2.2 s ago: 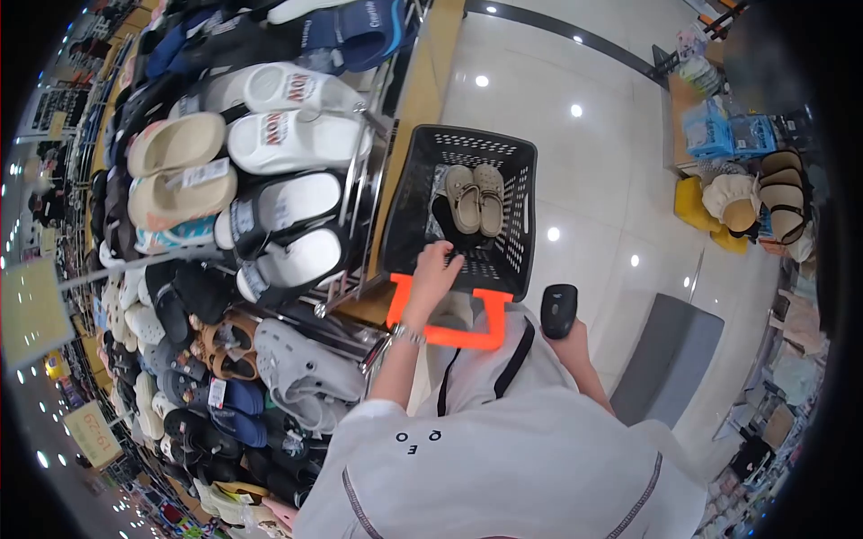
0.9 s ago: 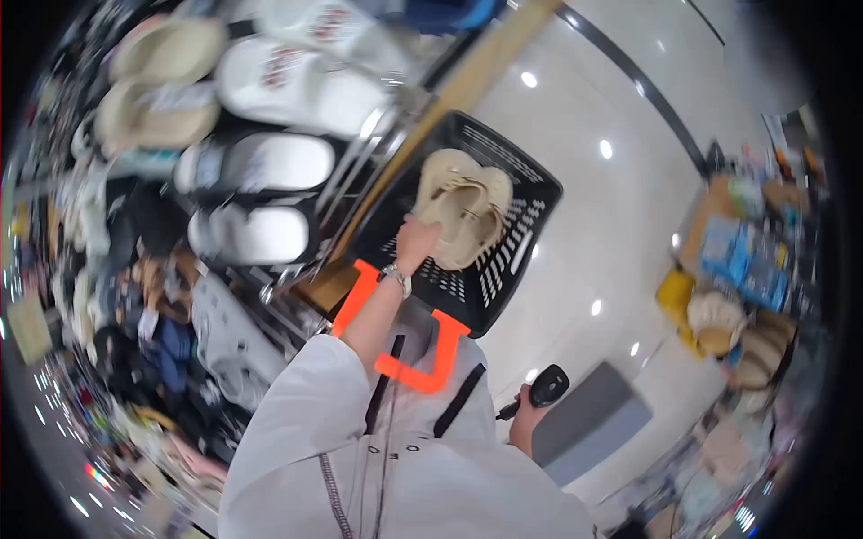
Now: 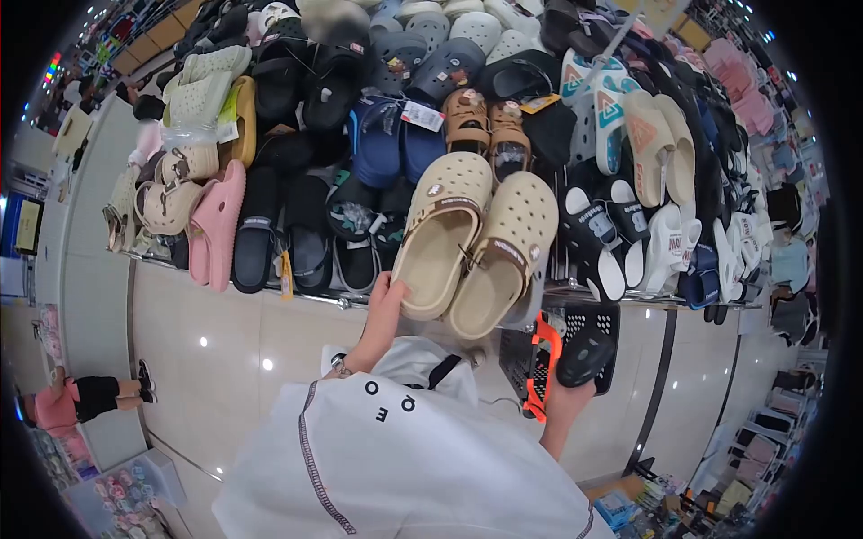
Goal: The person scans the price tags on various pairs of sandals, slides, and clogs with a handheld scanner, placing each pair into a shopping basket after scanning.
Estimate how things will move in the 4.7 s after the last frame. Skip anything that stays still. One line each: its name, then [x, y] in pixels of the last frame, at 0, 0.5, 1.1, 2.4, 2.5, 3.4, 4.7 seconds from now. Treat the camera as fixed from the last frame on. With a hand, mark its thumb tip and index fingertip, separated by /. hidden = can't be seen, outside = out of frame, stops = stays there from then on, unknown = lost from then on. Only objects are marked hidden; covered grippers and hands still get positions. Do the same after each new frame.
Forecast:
black handheld barcode scanner: [584, 357] [516, 339] [538, 312] [556, 303] [533, 291] [464, 362] [525, 318]
pair of beige clogs with brown straps: [475, 243] [474, 203] [474, 208] [448, 205] [449, 207] [373, 133] [241, 226]
left hand: [404, 286]/[406, 281] [433, 244]/[431, 249] [484, 236]/[459, 224] [242, 224]/[252, 211] [210, 232]/[219, 217] [224, 165]/[227, 152] [240, 221]/[237, 206]
right hand: [555, 360]/[569, 357] [483, 355]/[501, 345] [507, 332]/[518, 328] [519, 325]/[532, 298] [506, 311]/[521, 276] [468, 362]/[471, 341] [497, 338]/[503, 316]

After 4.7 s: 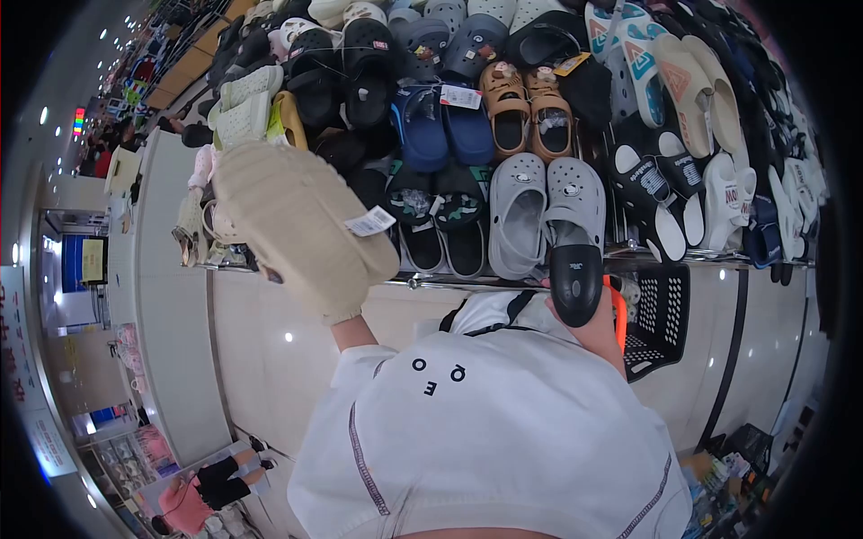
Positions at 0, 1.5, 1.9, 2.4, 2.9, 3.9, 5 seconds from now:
black handheld barcode scanner: [576, 283] [574, 323] [574, 374] [632, 392] [631, 404] [640, 472] [649, 453]
pair of beige clogs with brown straps: [303, 226] [438, 192] [446, 203] [451, 214] [440, 201] stops
pair of black clogs with bows: hidden hidden hidden [596, 311] [596, 311] [596, 311] [634, 363]
black shopping basket with orange handle: [647, 317] [647, 317] [647, 317] [669, 339] [668, 342] [660, 348] [656, 344]
left hand: [304, 222]/[300, 209] [455, 220]/[438, 229] [445, 236]/[431, 244] [446, 253]/[425, 250] [619, 340]/[625, 327] [608, 336]/[619, 347] [667, 382]/[684, 376]
right hand: [550, 305]/[554, 282] [558, 331]/[567, 325] [555, 376]/[563, 374] [625, 393]/[632, 393] [625, 406]/[634, 405] [635, 463]/[635, 471] [644, 444]/[644, 450]

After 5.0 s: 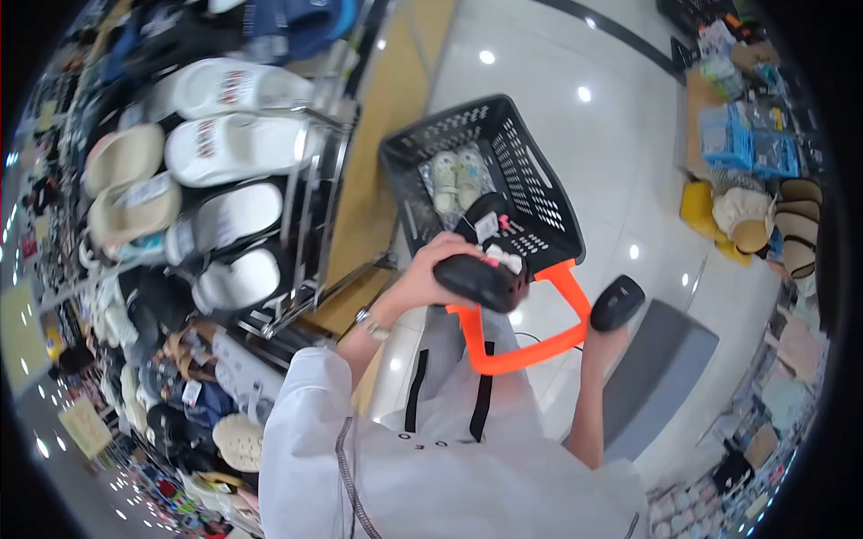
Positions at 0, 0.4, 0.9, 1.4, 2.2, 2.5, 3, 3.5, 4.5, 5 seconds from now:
black handheld barcode scanner: [616, 303] [495, 333] [269, 468] [225, 410] [238, 367] [230, 379] [196, 403] [197, 425] [235, 402] [264, 403]
pair of black clogs with bows: [481, 260] [356, 415] [303, 478] [241, 397] [255, 373] [243, 395] [250, 388] [243, 401] [239, 404] [224, 387]
black shopping basket with orange handle: [481, 195] [447, 216] stops
left hand: [471, 307]/[480, 260] [228, 496]/[206, 497] [225, 515]/[210, 514] [173, 463]/[157, 452] [242, 452]/[233, 448] [199, 423]/[179, 413] [211, 404]/[204, 390] [217, 417]/[203, 409] [227, 410]/[232, 420] [202, 392]/[221, 395]
right hand: [594, 310]/[606, 309] [457, 373]/[466, 339] [295, 493]/[275, 470] [244, 432]/[235, 413] [252, 394]/[251, 375] [250, 407]/[252, 393] [221, 430]/[222, 413] [216, 445]/[220, 432] [259, 428]/[258, 414] [283, 429]/[281, 412]

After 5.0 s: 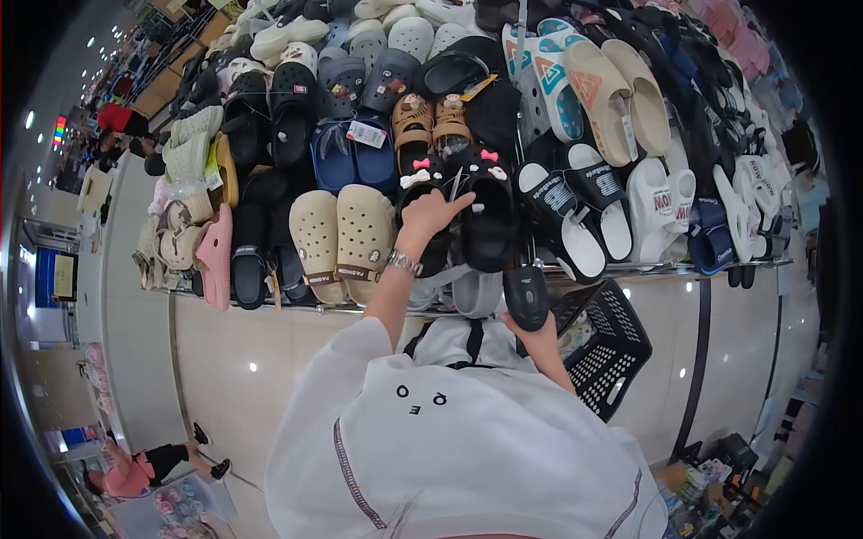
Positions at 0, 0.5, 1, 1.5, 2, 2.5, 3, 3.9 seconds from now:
black handheld barcode scanner: [526, 296] [528, 291] [553, 312] [538, 406] [573, 425] [556, 459] [562, 508] [589, 490]
pair of black clogs with bows: [456, 212] [450, 197] [363, 117] [364, 120] [363, 113] [355, 126] stops
pair of white clogs with star charms: hidden hidden hidden hidden [581, 347] [581, 347] [550, 336] [572, 362]
black shopping basket with orange handle: [600, 348] [600, 348] [600, 348] [600, 348] [621, 396] [634, 415] [584, 371] [593, 366]
left hand: [470, 197]/[437, 204] [453, 189]/[434, 195] [370, 114]/[355, 124] [365, 122]/[343, 128] [375, 164]/[360, 148] [552, 399]/[558, 390] [533, 345]/[539, 336] [561, 354]/[568, 352]
right hand: [503, 320]/[513, 311] [506, 312]/[514, 306] [522, 325]/[535, 322] [515, 400]/[529, 407] [563, 423]/[571, 432] [544, 460]/[552, 465] [559, 489]/[553, 504] [585, 473]/[586, 483]

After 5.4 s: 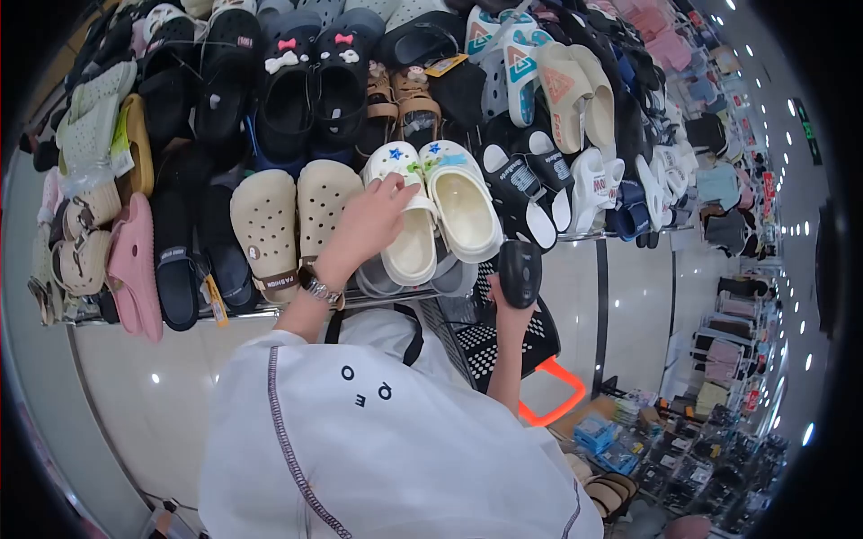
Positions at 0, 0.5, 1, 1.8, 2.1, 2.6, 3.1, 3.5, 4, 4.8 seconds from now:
black handheld barcode scanner: [519, 274] [520, 249] [492, 235] [484, 246] [499, 246] [522, 259] [542, 238] [533, 252] [568, 238] [565, 183]
pair of white clogs with star charms: [434, 206] [431, 198] [421, 173] [454, 165] [464, 149] [524, 171] [507, 174] [514, 180] [511, 178] [486, 165]
left hand: [394, 218]/[412, 194] [447, 289]/[457, 268] [400, 219]/[408, 209] [470, 158]/[428, 130] [500, 189]/[503, 152] [517, 211]/[513, 192] [489, 235]/[468, 215] [497, 237]/[491, 231] [502, 238]/[475, 219] [489, 242]/[474, 217]
right hand: [490, 280]/[499, 277] [491, 254]/[500, 251] [478, 245]/[494, 220] [477, 253]/[478, 228] [485, 258]/[489, 239] [500, 260]/[509, 236] [519, 253]/[521, 243] [520, 270]/[518, 266] [544, 243]/[549, 236] [538, 197]/[543, 185]

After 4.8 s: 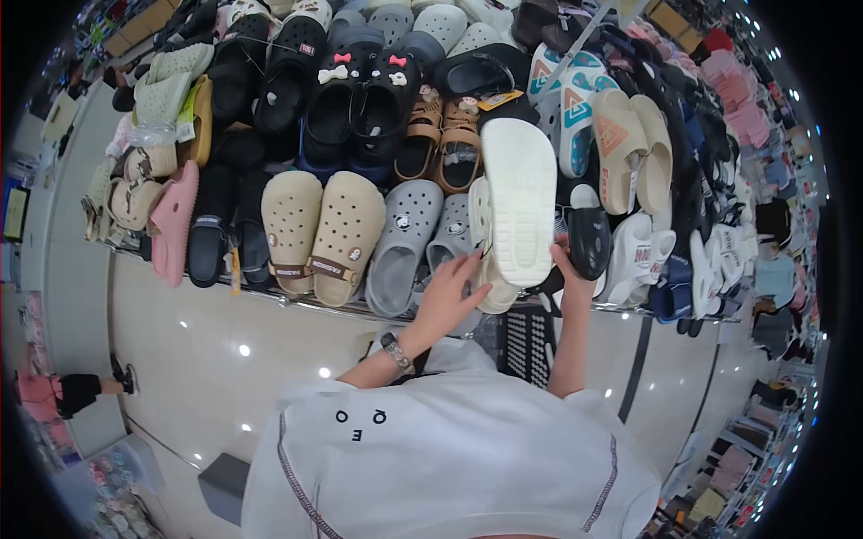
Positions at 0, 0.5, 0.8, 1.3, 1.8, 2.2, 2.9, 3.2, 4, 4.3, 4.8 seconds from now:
black handheld barcode scanner: [587, 241] [561, 246] [525, 251] [523, 238] [513, 216] [509, 211] [511, 211] [511, 208] [449, 288] [452, 324] [421, 361]
pair of white clogs with star charms: [512, 209] [469, 213] [461, 204] [459, 199] [453, 164] [450, 161] [456, 157] [452, 154] [430, 151] stops
left hand: [487, 287]/[479, 258] [456, 253]/[444, 228] [416, 218]/[396, 201] [405, 226]/[405, 209] [400, 198]/[394, 175] [400, 191]/[389, 167] [404, 181]/[393, 159] [409, 182]/[391, 161] [166, 237]/[141, 239] [158, 229]/[156, 226] [142, 235]/[138, 233]
right hand: [553, 251]/[562, 240] [537, 259]/[542, 258] [500, 267]/[510, 262] [497, 253]/[506, 250] [489, 228]/[506, 221] [485, 220]/[504, 215] [486, 218]/[503, 216] [485, 218]/[503, 213] [428, 311]/[449, 296] [421, 336]/[449, 336] [389, 367]/[400, 365]

